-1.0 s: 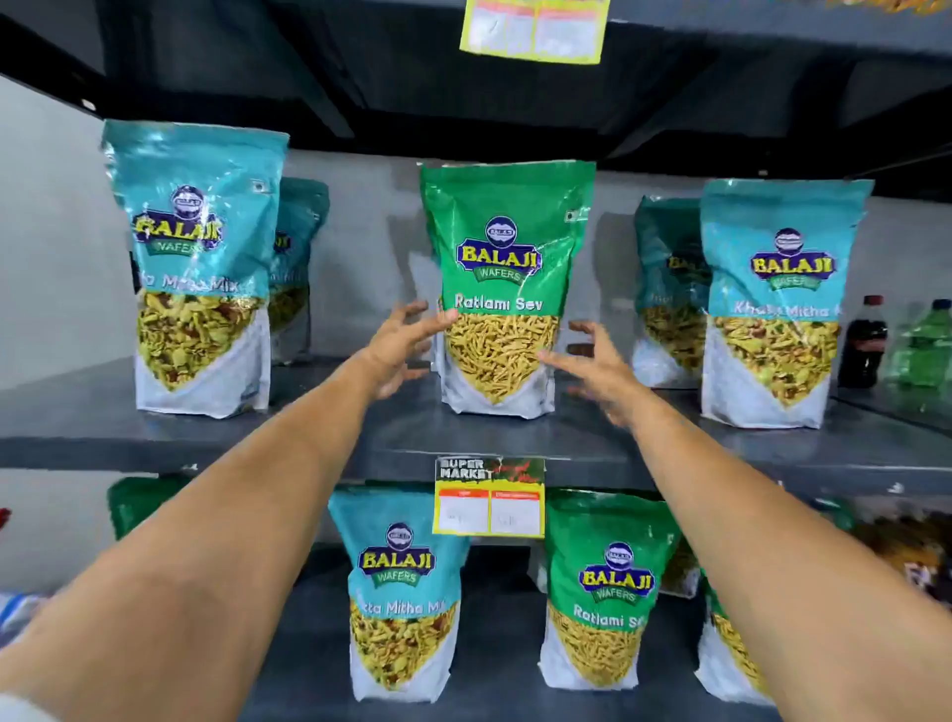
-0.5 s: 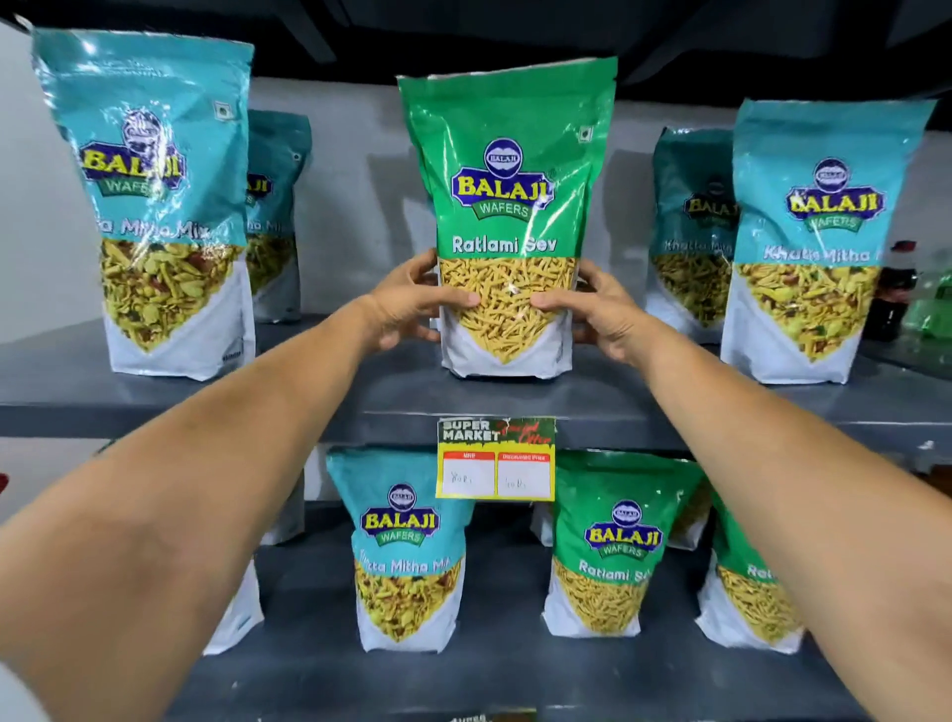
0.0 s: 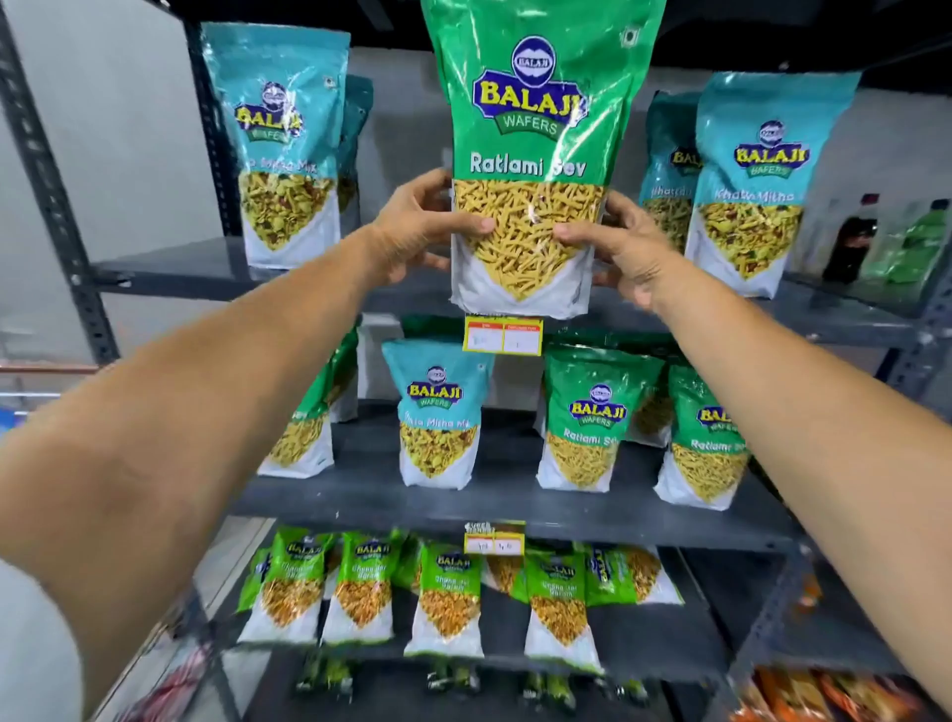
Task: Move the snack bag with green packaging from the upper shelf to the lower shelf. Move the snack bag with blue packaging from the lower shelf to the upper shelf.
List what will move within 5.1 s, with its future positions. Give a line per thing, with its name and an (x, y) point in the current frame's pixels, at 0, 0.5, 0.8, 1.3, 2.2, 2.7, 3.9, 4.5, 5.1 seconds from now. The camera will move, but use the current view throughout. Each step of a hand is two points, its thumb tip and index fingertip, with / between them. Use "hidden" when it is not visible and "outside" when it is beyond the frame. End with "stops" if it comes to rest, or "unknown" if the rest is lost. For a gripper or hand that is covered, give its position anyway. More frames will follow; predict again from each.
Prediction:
green Ratlami Sev snack bag: (530, 141) (437, 339) (368, 423) (343, 418) stops
blue Khatta Mitha snack bag: (437, 414) (437, 414) (437, 414) (437, 414) (459, 420) (477, 433) (544, 192) (514, 183) (513, 190)
left hand: (493, 233)/(485, 192) (399, 426)/(382, 368) (346, 485)/(332, 442) (328, 471)/(312, 457) (451, 465)/(420, 443) (459, 488)/(437, 452) (526, 284)/(479, 248) (495, 232)/(473, 212) (482, 226)/(453, 211)
right hand: (552, 230)/(566, 197) (461, 429)/(488, 379) (383, 485)/(417, 446) (364, 464)/(390, 441) (469, 477)/(480, 447) (484, 498)/(503, 464) (576, 284)/(597, 258) (533, 234)/(543, 228) (562, 222)/(582, 225)

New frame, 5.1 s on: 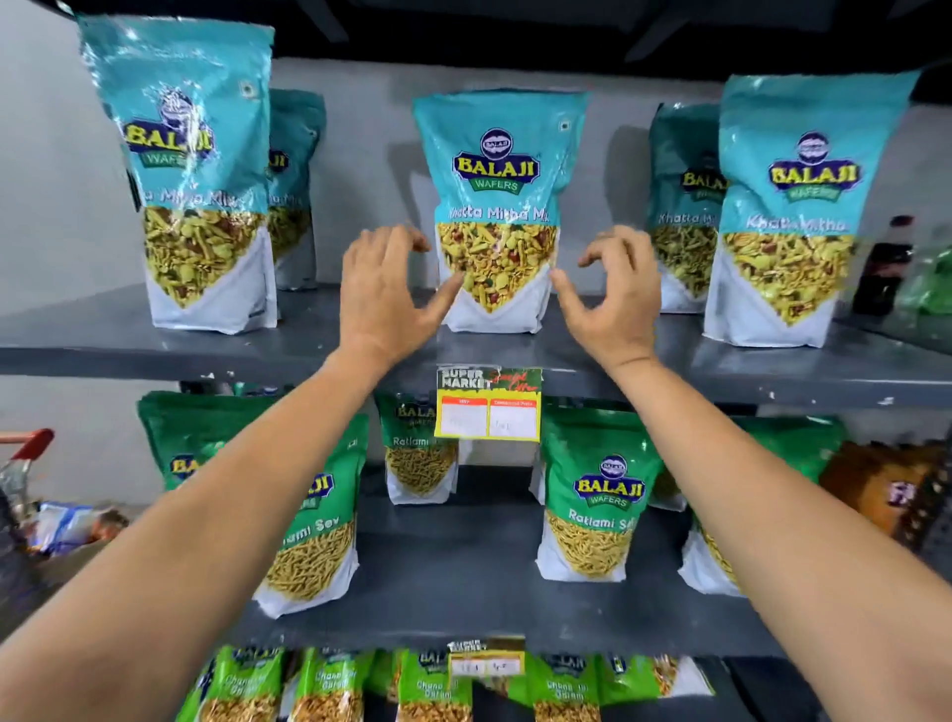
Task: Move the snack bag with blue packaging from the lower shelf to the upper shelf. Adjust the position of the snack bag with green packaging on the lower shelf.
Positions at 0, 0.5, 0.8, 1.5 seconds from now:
left hand: (457, 272)/(418, 253) (374, 576)/(342, 553) (295, 570)/(225, 545) (326, 566)/(280, 533)
right hand: (562, 264)/(587, 267) (511, 622)/(532, 592) (421, 602)/(456, 553) (336, 584)/(361, 526)

